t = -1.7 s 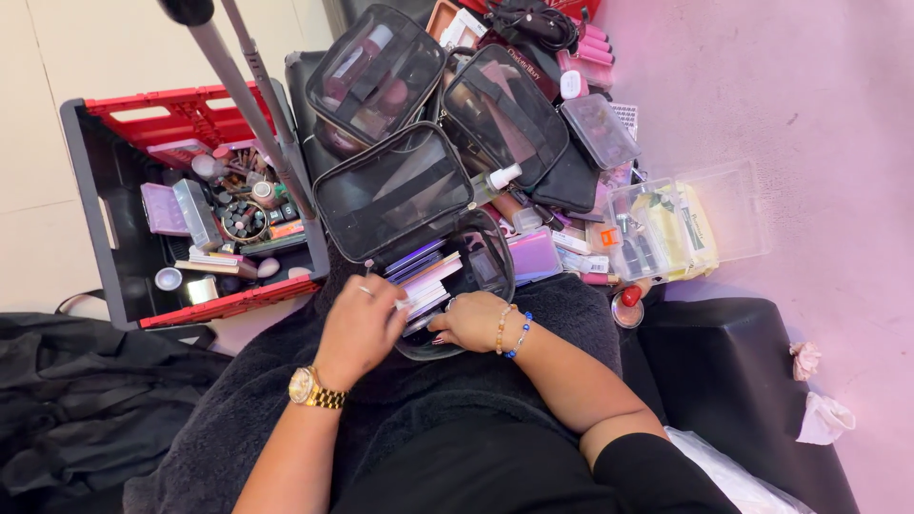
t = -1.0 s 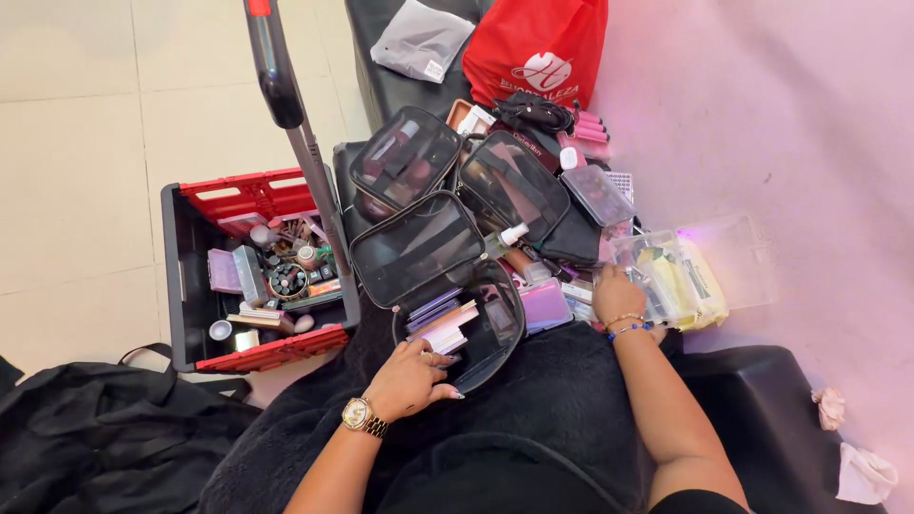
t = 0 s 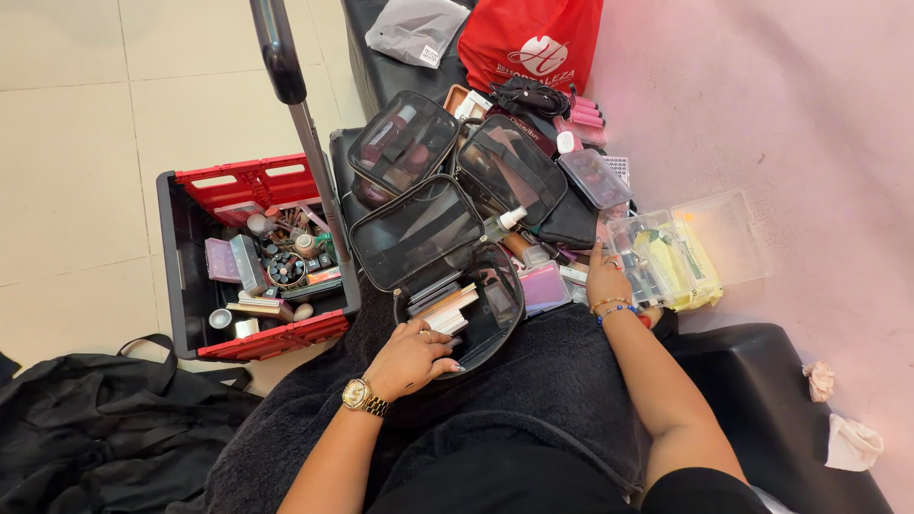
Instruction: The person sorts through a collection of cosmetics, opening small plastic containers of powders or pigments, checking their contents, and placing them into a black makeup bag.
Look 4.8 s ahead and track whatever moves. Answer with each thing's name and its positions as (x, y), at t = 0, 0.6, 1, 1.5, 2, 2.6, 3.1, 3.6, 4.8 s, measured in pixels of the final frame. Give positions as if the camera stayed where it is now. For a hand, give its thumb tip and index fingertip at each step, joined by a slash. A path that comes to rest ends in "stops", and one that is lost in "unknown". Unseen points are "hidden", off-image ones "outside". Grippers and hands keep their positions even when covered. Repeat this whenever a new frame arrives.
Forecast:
clear square powder compact: hidden (594, 280) (590, 284) (450, 349) (451, 348) (447, 346) (447, 346) (447, 346) hidden
round powder compact: (651, 316) (651, 316) (651, 316) (651, 316) (651, 316) (639, 336) (633, 346) (636, 348) (442, 359)
left hand: (455, 365)/(449, 354) (454, 360)/(452, 341) (454, 359)/(453, 339) (434, 333)/(439, 300) (451, 363)/(456, 344) (442, 355)/(435, 349) (436, 358)/(426, 354) (435, 359)/(428, 344) (432, 369)/(431, 353)
right hand: (598, 272)/(601, 241) (610, 288)/(611, 265) (596, 296)/(593, 282) (474, 365)/(461, 359) (487, 336)/(492, 307) (620, 301)/(626, 303) (625, 357)/(652, 341) (622, 351)/(659, 345) (440, 367)/(451, 340)

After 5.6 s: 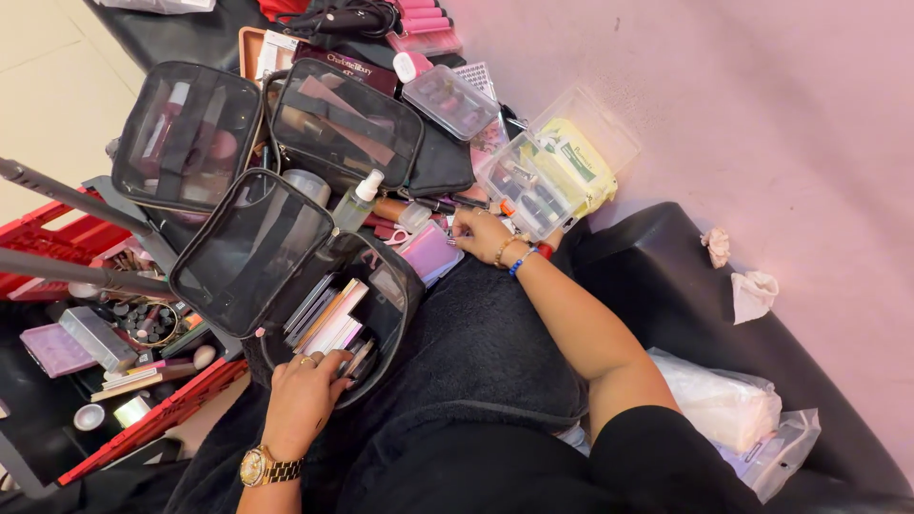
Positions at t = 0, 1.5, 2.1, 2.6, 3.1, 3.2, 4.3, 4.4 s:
small clear case with pink and purple contents: (430, 253) (581, 305) (573, 299) stops
clear hinged box with orange latch: (530, 187) (530, 187) (530, 187) (511, 160) stops
right hand: (449, 247)/(459, 234) (596, 322)/(615, 305) (522, 271)/(517, 246) (538, 230)/(518, 219) (528, 253)/(524, 247) (518, 267)/(516, 249) (509, 262)/(530, 243) (516, 259)/(536, 240)

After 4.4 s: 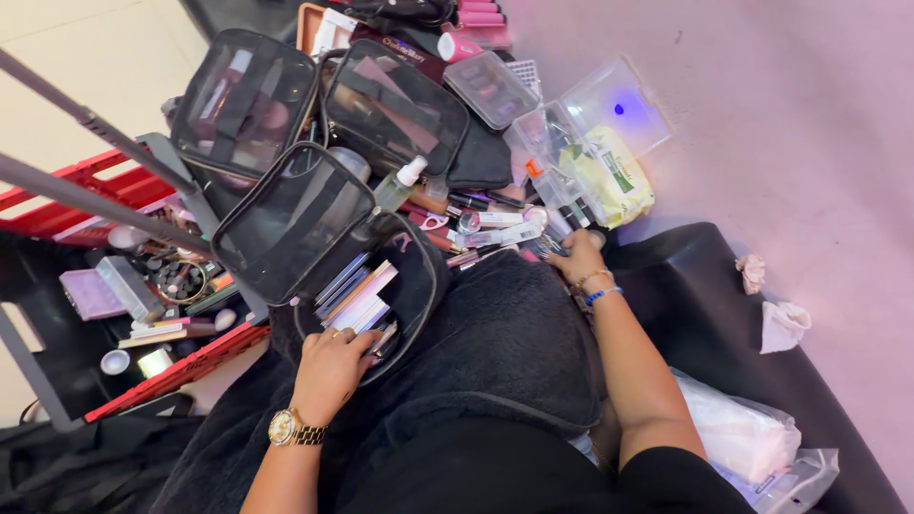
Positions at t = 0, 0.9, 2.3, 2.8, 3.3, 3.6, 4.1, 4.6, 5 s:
slim dark cosmetic carton: (548, 246) (354, 266) (368, 267) (381, 254) stops
left hand: (375, 358)/(377, 337) (369, 361)/(370, 342) (374, 363)/(374, 320) stops
right hand: (548, 259)/(570, 243) (381, 244)/(382, 238) (404, 275)/(393, 252) (562, 254)/(557, 246) (531, 229)/(532, 206) (531, 211)/(531, 205) (531, 182)/(537, 164) (533, 185)/(538, 176) (566, 225)/(573, 217)

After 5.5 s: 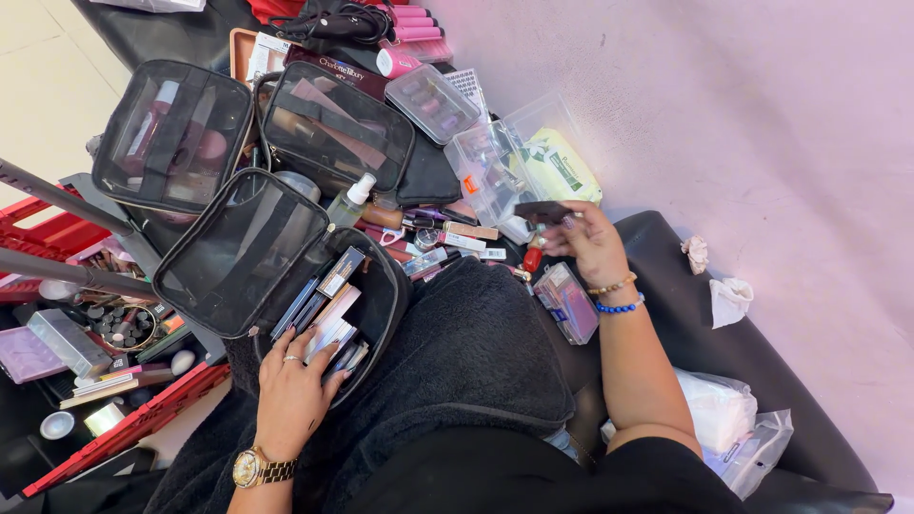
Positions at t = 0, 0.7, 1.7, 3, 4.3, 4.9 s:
black makeup bag with open clear lid: (288, 283) (285, 285) (284, 293) (274, 301) (275, 309) (274, 310)
dark square compact: (544, 213) (478, 235) (324, 348) hidden (352, 390) (352, 390)
left hand: (346, 374)/(336, 340) (343, 370)/(333, 344) (312, 367)/(303, 346) (349, 298)/(336, 292) (346, 408)/(336, 396) (348, 414)/(331, 411)
right hand: (569, 215)/(561, 204) (495, 246)/(498, 211) (371, 342)/(366, 327) (380, 299)/(375, 291) (375, 352)/(381, 349) (373, 356)/(377, 352)

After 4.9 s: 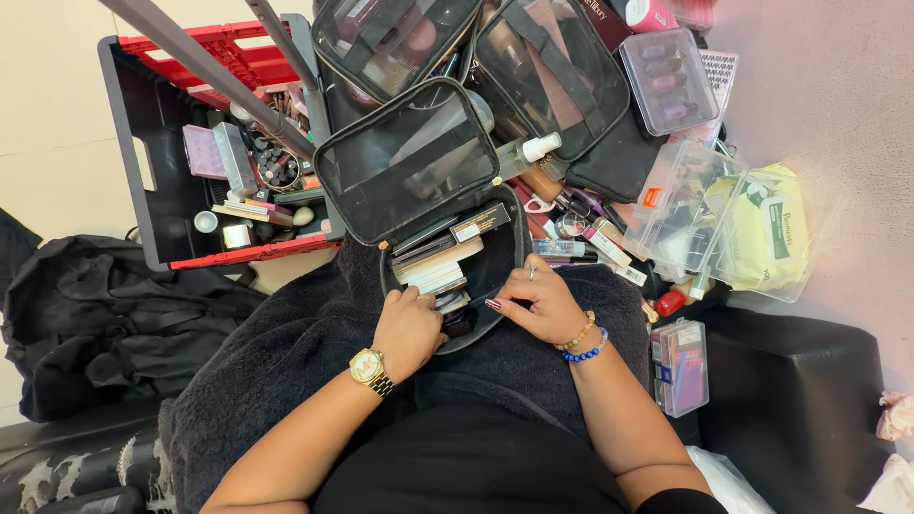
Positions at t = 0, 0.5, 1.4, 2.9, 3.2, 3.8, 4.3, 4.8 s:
black makeup bag with open clear lid: (430, 217) (435, 212) (431, 206) (426, 204) stops
clear hinged box with orange latch: (684, 208) (684, 208) (684, 208) (695, 203) (741, 222) (717, 276) stops
left hand: (444, 341)/(432, 329) (449, 326)/(453, 310) (466, 331)/(460, 323) (417, 346)/(428, 305) stops
right hand: (495, 308)/(500, 306) (494, 310)/(505, 307) (498, 294)/(508, 294) (631, 252)/(640, 225) (706, 281)/(706, 269) (674, 326)/(671, 325) (666, 320)/(660, 304) (757, 304)/(766, 300)

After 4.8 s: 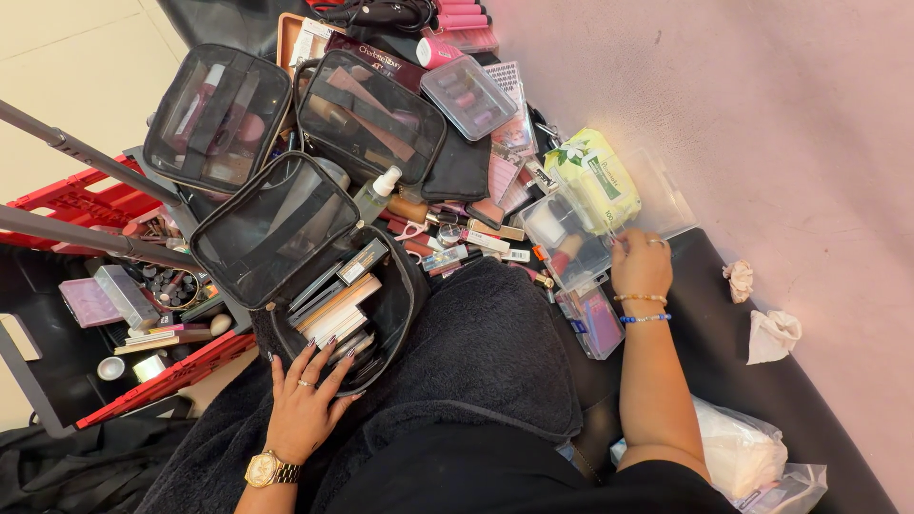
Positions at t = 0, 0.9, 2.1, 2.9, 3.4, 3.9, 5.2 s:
small black zip pouch: (457, 166) (457, 166) (460, 166) (561, 150) (559, 149) (559, 159) (559, 159)
left hand: (355, 399)/(350, 358) (355, 398)/(350, 357) (356, 400)/(351, 357) (355, 402)/(351, 360) (357, 401)/(352, 359) (359, 403)/(354, 362) (293, 351)/(306, 325)
right hand: (612, 245)/(617, 240) (607, 242)/(620, 238) (462, 175)/(488, 159) (574, 146)/(585, 151) (518, 165)/(533, 145) (442, 176)/(451, 150) (407, 244)/(385, 232)

